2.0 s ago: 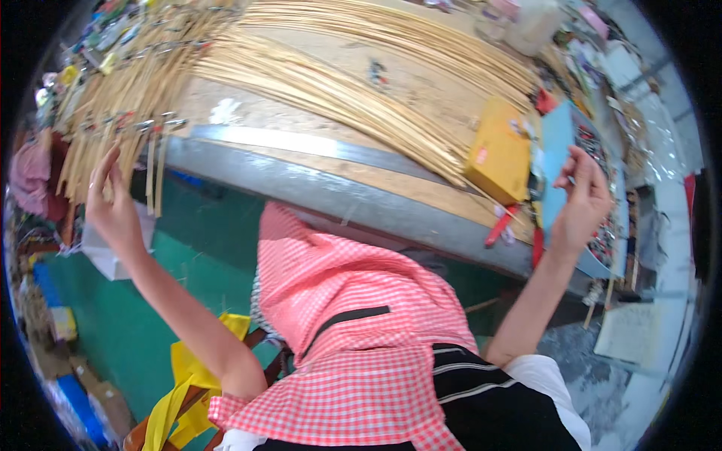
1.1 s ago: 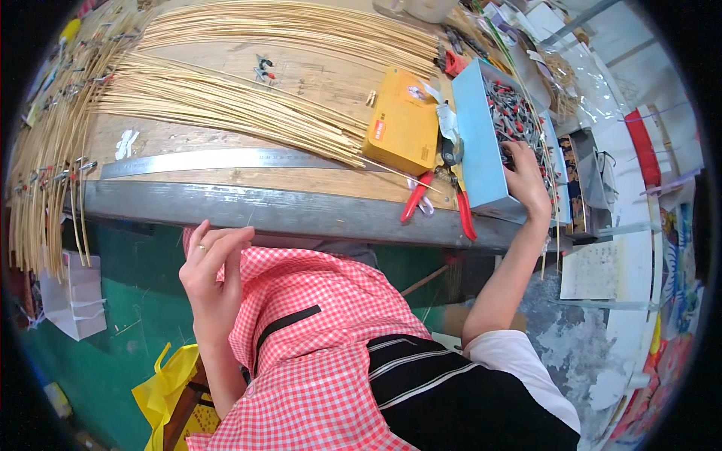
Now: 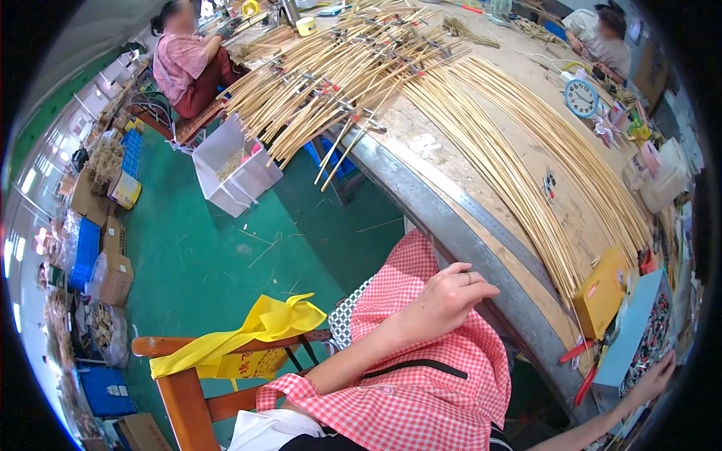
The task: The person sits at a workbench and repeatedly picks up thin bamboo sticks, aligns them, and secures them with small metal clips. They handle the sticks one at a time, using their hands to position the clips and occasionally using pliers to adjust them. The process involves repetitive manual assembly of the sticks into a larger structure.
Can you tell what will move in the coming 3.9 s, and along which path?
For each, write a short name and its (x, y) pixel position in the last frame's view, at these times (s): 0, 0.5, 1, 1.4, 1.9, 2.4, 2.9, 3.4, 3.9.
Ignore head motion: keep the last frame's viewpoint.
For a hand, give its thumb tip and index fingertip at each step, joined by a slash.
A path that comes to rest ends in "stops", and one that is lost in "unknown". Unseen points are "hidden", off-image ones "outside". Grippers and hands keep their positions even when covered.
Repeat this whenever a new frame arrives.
bunch of thin bamboo sticks: hidden hidden hidden hidden hidden hidden (599, 156) (423, 218) (435, 228)
left hand: (482, 298)/(498, 290) (475, 300)/(491, 289) (470, 301)/(488, 292) (472, 302)/(488, 292) (469, 299)/(488, 291) (468, 299)/(488, 291) (468, 296)/(486, 286) (452, 255)/(459, 248) (444, 251)/(451, 249)
right hand: (670, 355)/(673, 349) (595, 233)/(595, 228) (562, 219)/(559, 215) (568, 207)/(566, 200) (590, 177)/(605, 174) (597, 186)/(600, 186) (632, 173)/(634, 175) (499, 319)/(498, 324) (507, 322)/(508, 321)

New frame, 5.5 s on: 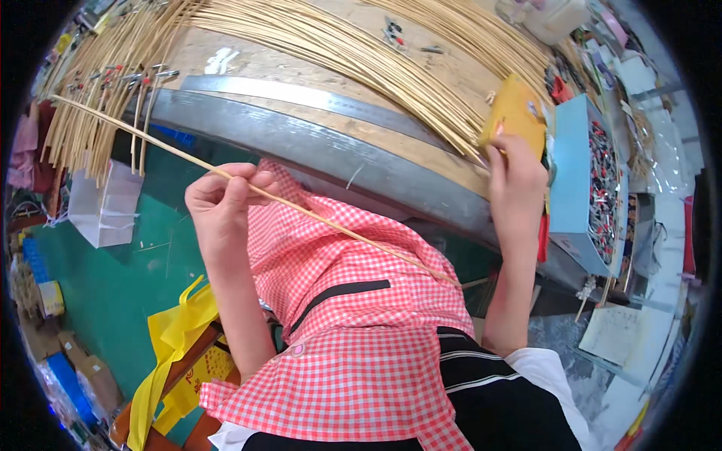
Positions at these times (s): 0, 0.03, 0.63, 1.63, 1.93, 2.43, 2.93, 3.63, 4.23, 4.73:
bunch of thin bamboo sticks: (269, 196) (270, 195) (267, 186) (222, 165) (221, 163) (235, 164) (239, 166) (241, 169) (236, 169) (449, 16)
single thin bamboo stick: hidden hidden (435, 69) (339, 103) stops
left hand: (242, 176)/(252, 170) (240, 176)/(250, 170) (255, 173)/(266, 166) (237, 169)/(249, 154) (230, 164)/(243, 148) (262, 173)/(276, 161) (268, 174)/(280, 161) (259, 170)/(272, 158) (269, 181)/(275, 168) (373, 170)/(381, 137)
right hand: (489, 151)/(493, 149) (499, 156)/(503, 155) (587, 194)/(588, 189) (400, 245)/(389, 224) (409, 239)/(393, 219) (379, 239)/(374, 226) (366, 229)/(361, 219) (373, 224)/(369, 211) (361, 241)/(364, 233) (400, 77)/(385, 59)

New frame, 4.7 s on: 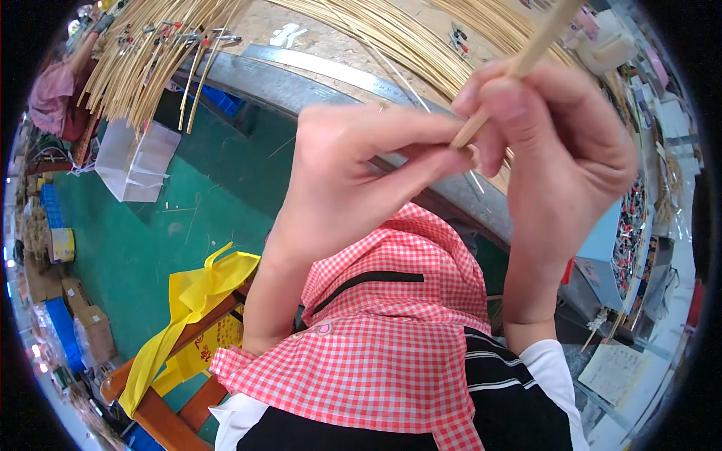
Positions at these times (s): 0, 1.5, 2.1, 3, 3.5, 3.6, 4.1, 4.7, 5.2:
bunch of thin bamboo sticks: (539, 43) (435, 33) (424, 41) (546, 103) (550, 120) (550, 127) (553, 182) (554, 195) (551, 187)
grey metal clip: (490, 61) (490, 61) (487, 90) (476, 158) (477, 170) (477, 171) (463, 190) (442, 216) (411, 215)
left hand: (447, 161)/(459, 133) (366, 115)/(375, 110) (352, 142)/(369, 148) (406, 182)/(415, 183) (405, 186)/(411, 186) (406, 188)/(412, 185) (421, 213)/(427, 212) (426, 225)/(436, 232) (423, 223)/(431, 225)
right hand: (500, 84)/(489, 66) (400, 71)/(396, 83) (501, 62)/(500, 59) (476, 165)/(465, 144) (482, 174)/(477, 145) (471, 186)/(462, 163) (449, 214)/(435, 198) (446, 229)/(438, 209) (519, 210)/(514, 173)

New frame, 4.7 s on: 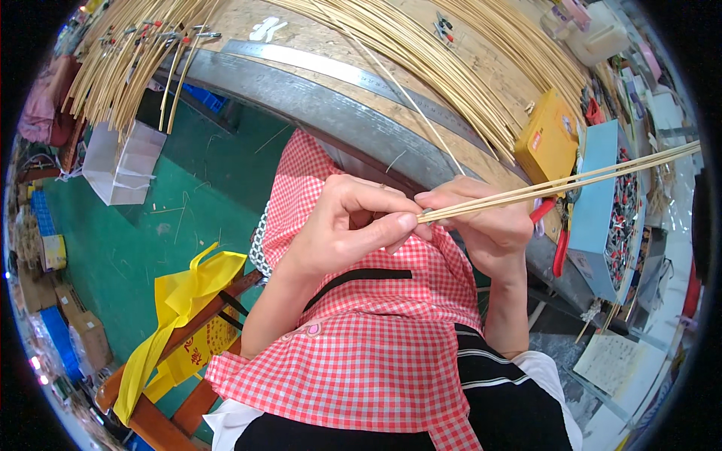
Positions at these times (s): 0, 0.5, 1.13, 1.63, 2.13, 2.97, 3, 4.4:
bunch of thin bamboo sticks: (547, 188) (544, 180) (525, 164) (506, 198) (494, 230) (467, 192) (468, 192) (422, 156)
grey metal clip: (428, 212) (395, 212) (353, 212) hidden hidden hidden hidden (221, 241)
metal clip with red tips: (446, 36) (446, 36) (446, 36) (446, 36) (446, 36) (446, 36) (446, 36) (431, 168)
left hand: (411, 221)/(422, 228) (408, 219)/(417, 221) (391, 210)/(393, 181) (373, 200)/(378, 185) (408, 233)/(418, 202) (370, 198)/(380, 180) (372, 198)/(382, 180) (368, 176)/(367, 166)
right hand: (433, 225)/(424, 204) (510, 204)/(504, 165) (412, 194)/(413, 180) (401, 200)/(404, 187) (369, 235)/(366, 215) (475, 193)/(476, 181) (472, 193)/(473, 182) (436, 172)/(416, 146)

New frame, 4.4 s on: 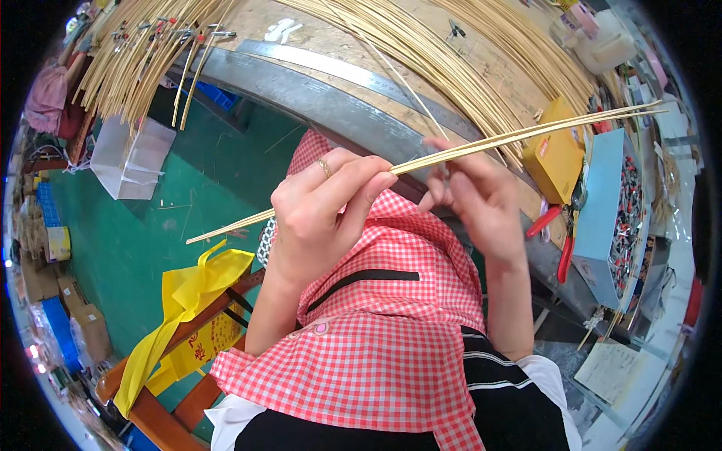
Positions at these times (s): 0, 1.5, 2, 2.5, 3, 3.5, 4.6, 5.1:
bunch of thin bamboo sticks: (434, 159) (464, 192) (464, 200) (454, 187) (457, 181) (451, 181) (423, 191) (394, 156)
grey metal clip: (237, 233) hidden (276, 233) hidden hidden hidden hidden (221, 235)
metal clip with red tips: (443, 171) hidden hidden (419, 204) (401, 218) hidden hidden hidden
left hand: (382, 177)/(381, 167) (404, 202)/(408, 206) (407, 206)/(407, 209) (402, 206)/(399, 199) (378, 192)/(383, 191) (397, 202)/(406, 180) (395, 197)/(401, 198) (371, 167)/(374, 162)
right hand: (448, 175)/(428, 149) (425, 209)/(417, 188) (427, 213)/(419, 193) (420, 207)/(413, 183) (445, 188)/(440, 171) (384, 205)/(375, 194) (423, 199)/(413, 185) (455, 26)/(463, 24)

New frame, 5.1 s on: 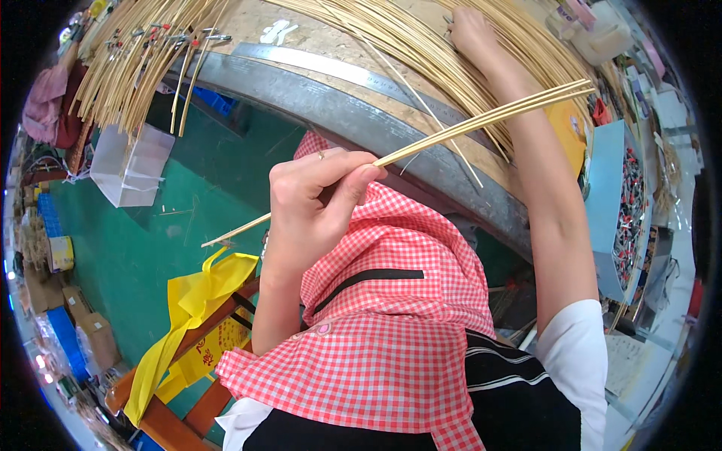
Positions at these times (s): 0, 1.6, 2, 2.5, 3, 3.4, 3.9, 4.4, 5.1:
bunch of thin bamboo sticks: (395, 157) (436, 191) (437, 193) (425, 195) (402, 163) (396, 156) (372, 124) (144, 29) hidden
grey metal clip: (226, 242) hidden hidden hidden (241, 210) (247, 190) (266, 169) hidden hidden
metal clip with red tips: hidden (364, 228) (411, 216) (400, 218) (472, 179) (550, 178) (563, 131) hidden hidden
metal clip with black tips: (449, 20) hidden (549, 193) (533, 188) (589, 173) (623, 194) hidden hidden hidden
left hand: (373, 169)/(375, 164) (366, 164)/(381, 146) (315, 146)/(326, 133) (300, 146)/(310, 136) (202, 150)/(212, 133) (214, 153)/(223, 160) (235, 166)/(233, 161) (109, 82)/(109, 73) (251, 89)/(264, 70)
right hand: (450, 21)/(458, 19) (537, 163)/(523, 155) (582, 165)/(569, 156) (569, 158)/(555, 152) (609, 162)/(598, 151) (633, 186)/(626, 177) (628, 180)/(622, 163) (611, 166)/(605, 148) (541, 66)/(543, 64)

